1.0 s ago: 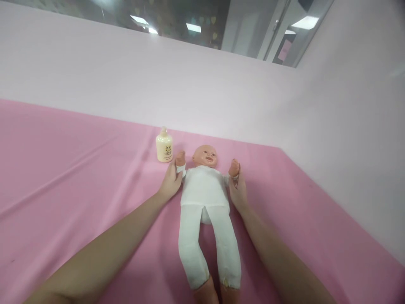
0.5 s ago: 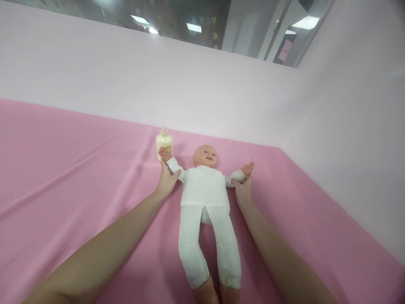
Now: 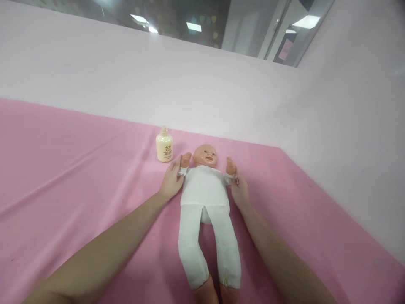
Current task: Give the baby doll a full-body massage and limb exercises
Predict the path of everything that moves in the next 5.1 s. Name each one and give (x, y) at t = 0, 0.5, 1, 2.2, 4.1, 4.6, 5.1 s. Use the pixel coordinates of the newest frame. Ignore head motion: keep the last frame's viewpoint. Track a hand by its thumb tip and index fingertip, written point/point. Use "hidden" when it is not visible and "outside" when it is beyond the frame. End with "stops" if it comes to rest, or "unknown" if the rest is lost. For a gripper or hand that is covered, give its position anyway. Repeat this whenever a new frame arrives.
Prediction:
left hand: (183, 174)/(182, 156) (183, 178)/(197, 169) (181, 171)/(178, 160) (183, 174)/(191, 163) unknown
right hand: (232, 179)/(234, 165) (229, 183)/(221, 172) (231, 178)/(236, 168) (230, 183)/(225, 169) (230, 177)/(233, 167) (228, 185)/(221, 174) (229, 179)/(231, 168)

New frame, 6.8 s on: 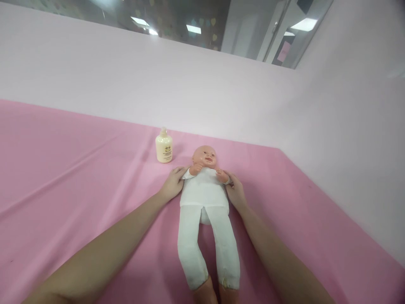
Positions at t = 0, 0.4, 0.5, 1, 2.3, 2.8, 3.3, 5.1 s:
left hand: (182, 179)/(191, 166) (185, 174)/(183, 163) (184, 173)/(180, 163) (183, 172)/(176, 158) (176, 169)/(169, 157) (175, 165)/(167, 152) (184, 176)/(191, 163) (182, 178)/(192, 166)
right hand: (228, 185)/(223, 172) (231, 180)/(236, 168) (232, 179)/(242, 167) (233, 178)/(247, 166) (236, 176)/(251, 165) unknown

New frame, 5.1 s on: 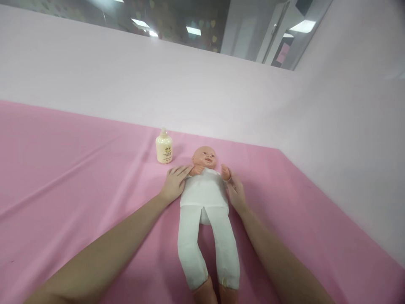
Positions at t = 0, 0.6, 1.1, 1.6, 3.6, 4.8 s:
left hand: (182, 179)/(192, 166) (182, 175)/(185, 161) (174, 170)/(170, 160) (180, 172)/(179, 157) (181, 171)/(177, 157) (178, 169)/(169, 156)

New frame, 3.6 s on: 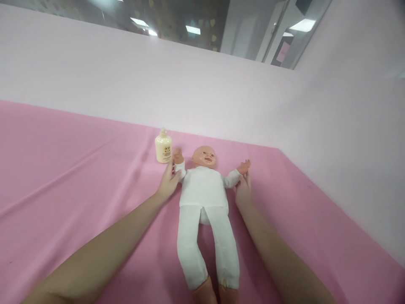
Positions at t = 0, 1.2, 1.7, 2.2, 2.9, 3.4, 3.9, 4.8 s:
left hand: (181, 170)/(177, 157) (178, 169)/(168, 156) (175, 167)/(166, 156) (184, 174)/(186, 160) (184, 177)/(189, 162) (179, 169)/(176, 161) (180, 171)/(179, 159) (184, 175)/(189, 164)

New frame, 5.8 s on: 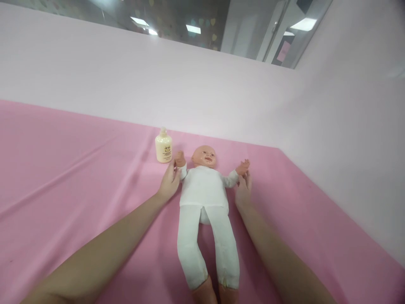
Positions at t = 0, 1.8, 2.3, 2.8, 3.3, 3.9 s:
left hand: (181, 169)/(180, 156) (176, 167)/(167, 155) (185, 178)/(195, 167) (184, 173)/(183, 159) (168, 166)/(168, 160) (183, 171)/(180, 158)
right hand: (241, 177)/(244, 166) (241, 175)/(243, 166) (222, 182)/(222, 170) unknown

